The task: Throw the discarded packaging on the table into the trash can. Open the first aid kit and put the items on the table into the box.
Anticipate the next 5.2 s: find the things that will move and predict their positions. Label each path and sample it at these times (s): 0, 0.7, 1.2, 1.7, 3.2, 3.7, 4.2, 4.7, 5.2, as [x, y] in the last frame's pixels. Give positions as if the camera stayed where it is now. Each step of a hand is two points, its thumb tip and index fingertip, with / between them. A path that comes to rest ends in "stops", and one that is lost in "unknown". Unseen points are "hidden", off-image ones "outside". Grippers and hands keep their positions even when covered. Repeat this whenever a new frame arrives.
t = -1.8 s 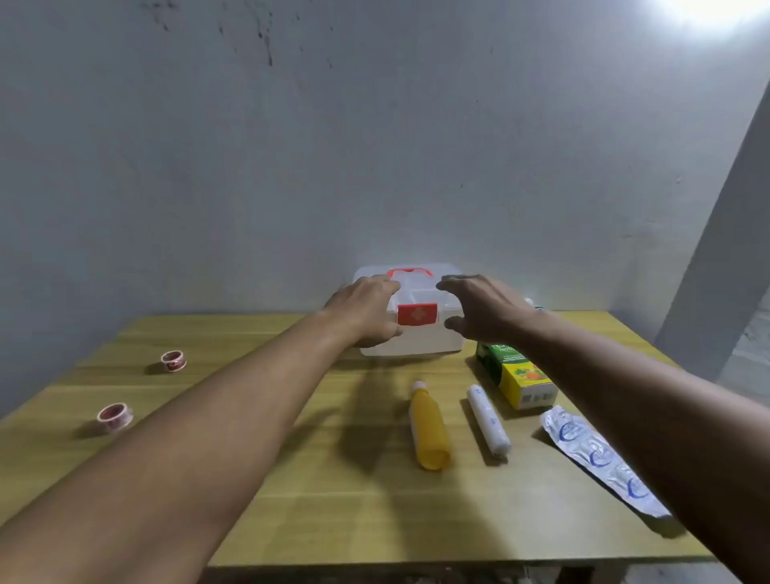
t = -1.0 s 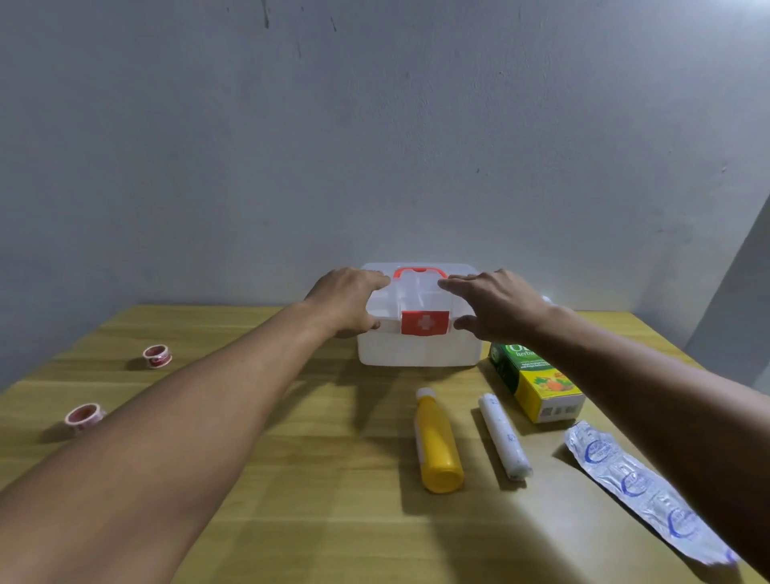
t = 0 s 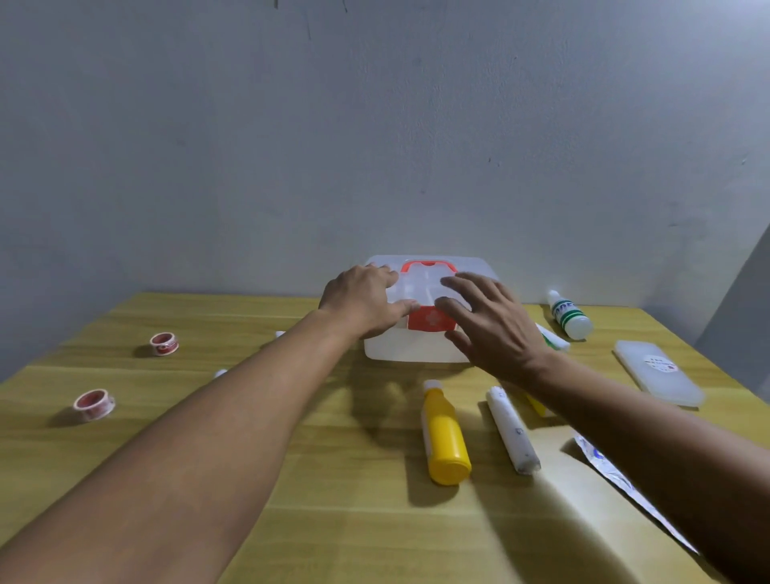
silver foil packaging with blue print: [626, 486] [626, 486] [626, 486] [626, 486] outside outside outside hidden hidden
green and silver foil wrapper: hidden hidden [722, 493] hidden outside outside outside hidden hidden
left hand: [420, 298]/[393, 269] [414, 284]/[397, 264] [369, 262]/[375, 275] [391, 270]/[378, 258] outside outside outside [556, 380]/[534, 344] [401, 302]/[398, 269]
right hand: [456, 336]/[450, 304] [449, 326]/[444, 302] [455, 251]/[449, 251] [452, 343]/[445, 323] outside outside outside [635, 393]/[615, 352] [461, 357]/[447, 317]

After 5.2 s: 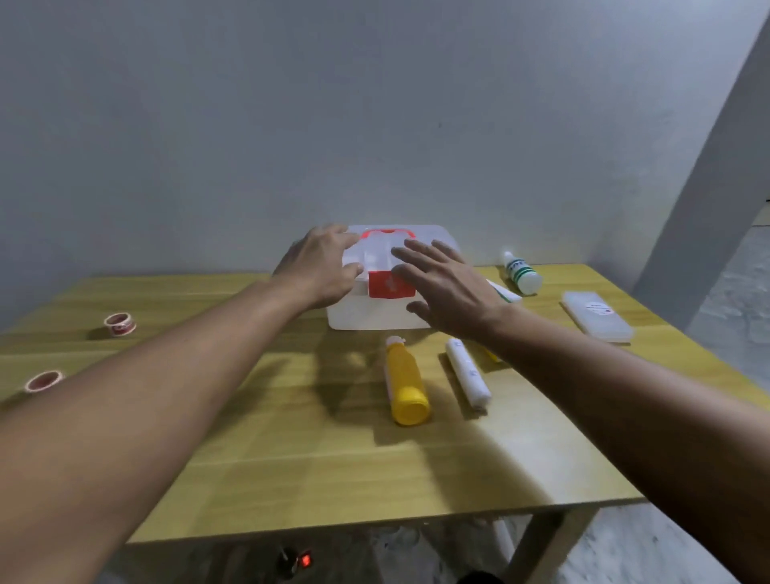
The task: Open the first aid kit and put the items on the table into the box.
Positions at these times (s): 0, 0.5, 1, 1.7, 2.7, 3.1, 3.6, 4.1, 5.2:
translucent first aid kit with red latch: [387, 279] [386, 278] [392, 271] [390, 260] stops
green and yellow medicine box: [493, 355] [493, 355] [493, 355] [493, 355] [429, 258] [410, 277] [416, 276] [416, 276] hidden
flat translucent white case: [597, 317] [597, 317] [597, 317] [597, 317] [597, 317] [597, 317] [597, 317] [596, 321] [408, 272]
left hand: [359, 263]/[355, 232] [347, 228]/[354, 242] [328, 240]/[337, 247] [399, 279]/[329, 251] [405, 275]/[327, 249] [401, 277]/[323, 253] [419, 282]/[399, 234] [419, 280]/[400, 249] [385, 277]/[364, 247]
right hand: [420, 313]/[404, 276] [409, 270]/[406, 261] [411, 169]/[404, 160] [453, 221]/[443, 212] [441, 246]/[442, 243] [419, 282]/[408, 276] [511, 257]/[514, 256] [572, 308]/[593, 304] [416, 283]/[415, 258]

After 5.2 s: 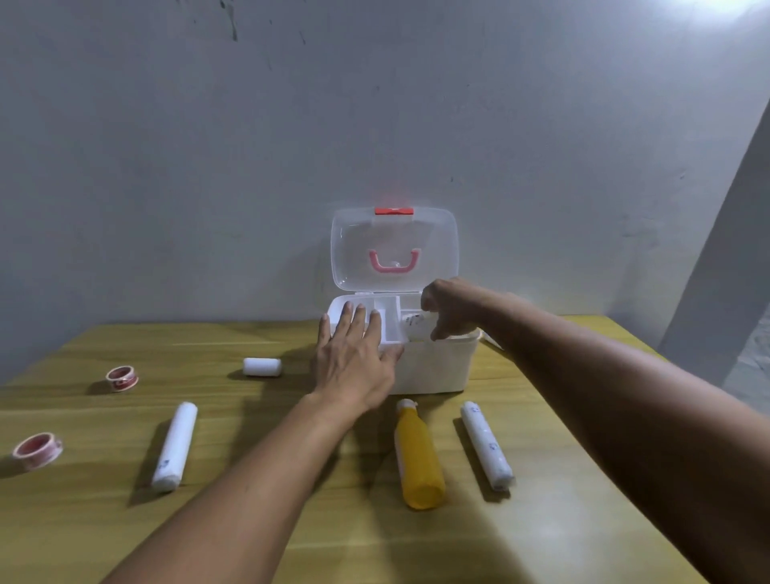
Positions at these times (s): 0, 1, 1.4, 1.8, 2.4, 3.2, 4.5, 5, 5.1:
yellow bottle with white cap: [419, 458] [419, 458] [449, 415] [437, 303] [419, 328] stops
white bottle with green label: [539, 328] [539, 328] [539, 328] hidden hidden [540, 325] [453, 318] stops
left hand: [397, 335]/[374, 302] [385, 342]/[369, 314] [364, 355]/[386, 330] [359, 367]/[387, 331] [377, 368]/[390, 331] [461, 388]/[467, 347] [384, 338]/[376, 312] [395, 380]/[383, 335] [396, 380]/[384, 334]
right hand: [429, 339]/[427, 311] [409, 400]/[439, 402] [421, 413]/[443, 403] [423, 312]/[437, 288] [445, 312]/[443, 301] [539, 334]/[546, 333] [436, 320]/[447, 306] [504, 356]/[501, 346] [511, 354]/[512, 352]

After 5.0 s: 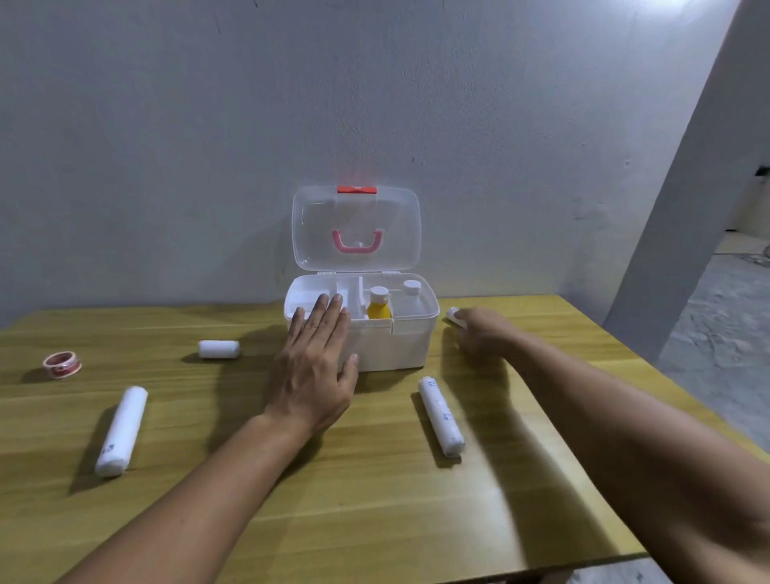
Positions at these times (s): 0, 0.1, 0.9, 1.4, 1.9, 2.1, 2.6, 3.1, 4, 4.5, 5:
long wrapped white bandage roll: [442, 417] [442, 417] [436, 394] [409, 279] hidden hidden hidden hidden hidden hidden hidden
long wrapped white bandage roll: [458, 318] [464, 325] [459, 400] [417, 278] hidden hidden hidden hidden hidden hidden hidden
long wrapped white bandage roll: [122, 431] [122, 431] [122, 431] [122, 431] [122, 431] [122, 431] [134, 403] [205, 356] [309, 287] [353, 300] [351, 295]
short white bandage roll: [219, 349] [219, 349] [219, 349] [219, 349] [219, 349] [219, 349] [219, 349] [239, 352] [307, 299] hidden hidden
left hand: [353, 356]/[343, 313] [355, 356]/[343, 313] [362, 347]/[346, 296] [360, 353]/[345, 298] [357, 354]/[337, 290] [289, 358]/[272, 313] [137, 408]/[134, 404] [216, 355]/[231, 347] [319, 280]/[316, 281] [348, 273]/[345, 288] [308, 283]/[305, 272]
right hand: [462, 333]/[460, 324] [469, 331]/[469, 329] [415, 364]/[418, 354] [399, 284]/[416, 266] [416, 292]/[415, 271] [386, 315]/[411, 277] [371, 313]/[412, 279] [375, 316]/[414, 278] [374, 316]/[414, 275] [376, 317]/[414, 275] [354, 341]/[368, 284]

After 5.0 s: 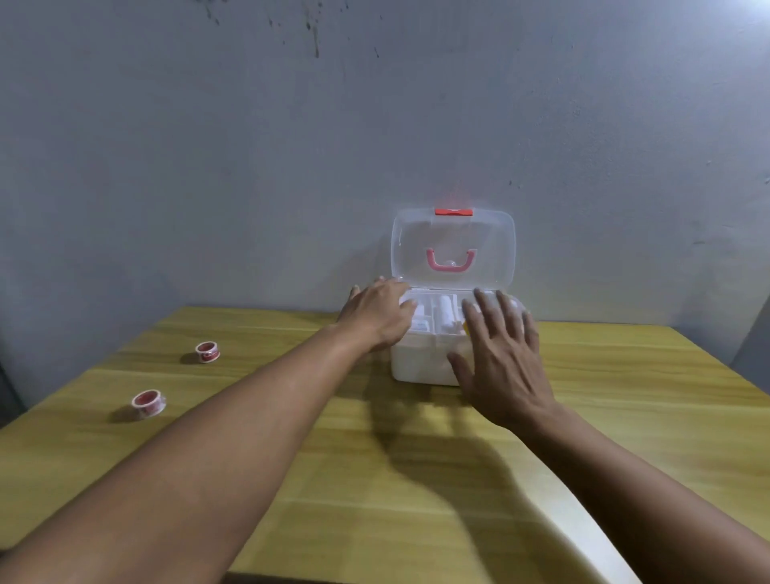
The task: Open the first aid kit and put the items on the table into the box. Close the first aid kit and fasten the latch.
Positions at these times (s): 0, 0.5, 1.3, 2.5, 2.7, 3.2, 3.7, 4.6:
translucent first aid kit with red latch: [452, 302] [452, 302] [452, 302] [452, 302] [452, 302] [452, 302] [452, 302] [456, 329]
red and white tape roll: [207, 352] [207, 352] hidden hidden [422, 307] stops
left hand: [411, 297]/[405, 287] [208, 376]/[208, 358] [218, 355]/[225, 330] [422, 303]/[422, 282] [424, 292]/[426, 273] [403, 296]/[415, 292] [422, 288]/[418, 283] [412, 248]/[390, 216]
right hand: [451, 355]/[467, 302] [400, 375]/[404, 322] [402, 385]/[409, 331] [457, 383]/[464, 326] [483, 375]/[490, 325] [499, 376]/[507, 334] [489, 276]/[491, 243] [467, 275]/[480, 281]

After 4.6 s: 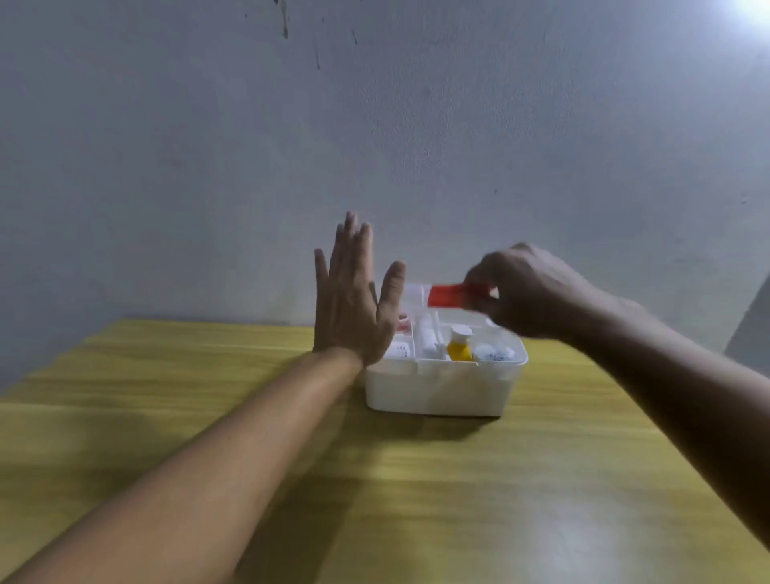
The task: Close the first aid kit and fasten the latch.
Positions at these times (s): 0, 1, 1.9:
translucent first aid kit with red latch: [440, 352] [437, 354] [430, 327]
left hand: [395, 262]/[368, 224] [431, 381]/[419, 309] [415, 348]/[406, 273]
right hand: [456, 295]/[470, 300] [468, 377]/[476, 305] [462, 341]/[466, 279]

